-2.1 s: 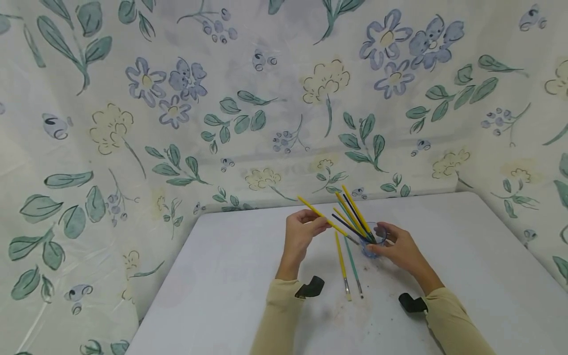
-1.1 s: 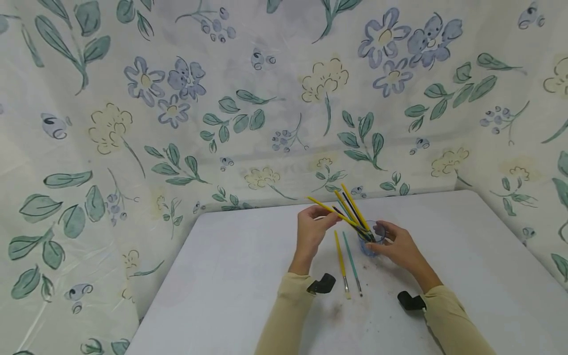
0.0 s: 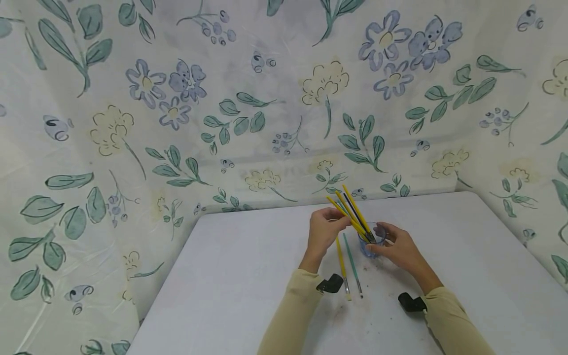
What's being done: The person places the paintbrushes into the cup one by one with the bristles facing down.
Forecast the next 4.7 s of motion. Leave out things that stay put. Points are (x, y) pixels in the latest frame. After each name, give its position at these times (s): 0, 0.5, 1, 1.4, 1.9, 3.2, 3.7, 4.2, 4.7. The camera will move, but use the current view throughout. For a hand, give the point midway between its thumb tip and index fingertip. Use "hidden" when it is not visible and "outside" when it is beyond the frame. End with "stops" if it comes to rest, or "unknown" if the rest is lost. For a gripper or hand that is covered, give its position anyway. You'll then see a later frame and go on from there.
yellow paintbrush with silver ferrule: (343, 265) (343, 265) (343, 265) (343, 265) (343, 265) (332, 271) (328, 266) (326, 254) (329, 242)
left hand: (333, 216) (337, 219) (336, 227) (327, 233) (322, 241) (320, 257) (315, 256) (309, 240) (307, 231)

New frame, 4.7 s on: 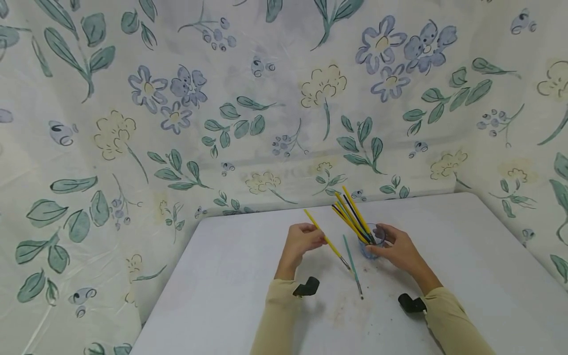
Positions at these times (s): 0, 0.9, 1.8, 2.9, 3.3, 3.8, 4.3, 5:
yellow paintbrush with silver ferrule: (329, 243) (332, 224) (343, 216) (354, 226) stops
left hand: (308, 231) (310, 217) (324, 212) (338, 223) (338, 225) (334, 229) (325, 240) (332, 252)

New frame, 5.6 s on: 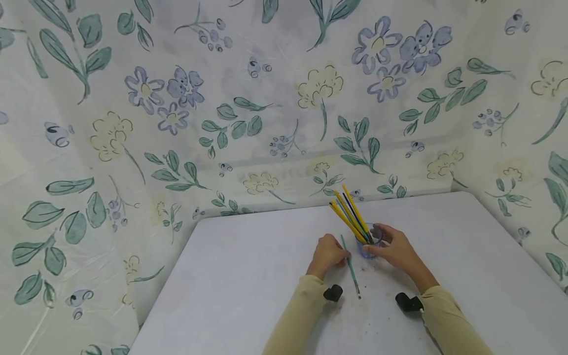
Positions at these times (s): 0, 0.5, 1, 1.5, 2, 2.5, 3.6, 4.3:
teal paintbrush: (351, 265) (342, 271) (336, 274) (335, 267) (336, 257) (337, 244) (336, 218) (342, 215)
left hand: (331, 255) (327, 255) (324, 260) (319, 252) (316, 242) (314, 231) (314, 211) (320, 208)

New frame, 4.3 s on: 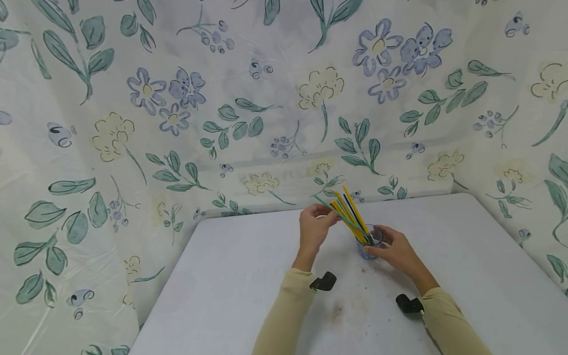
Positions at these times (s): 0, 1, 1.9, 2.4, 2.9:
teal paintbrush: (343, 216) (351, 227) (352, 231) stops
left hand: (321, 209) (332, 221) (335, 227) (331, 231) (304, 226)

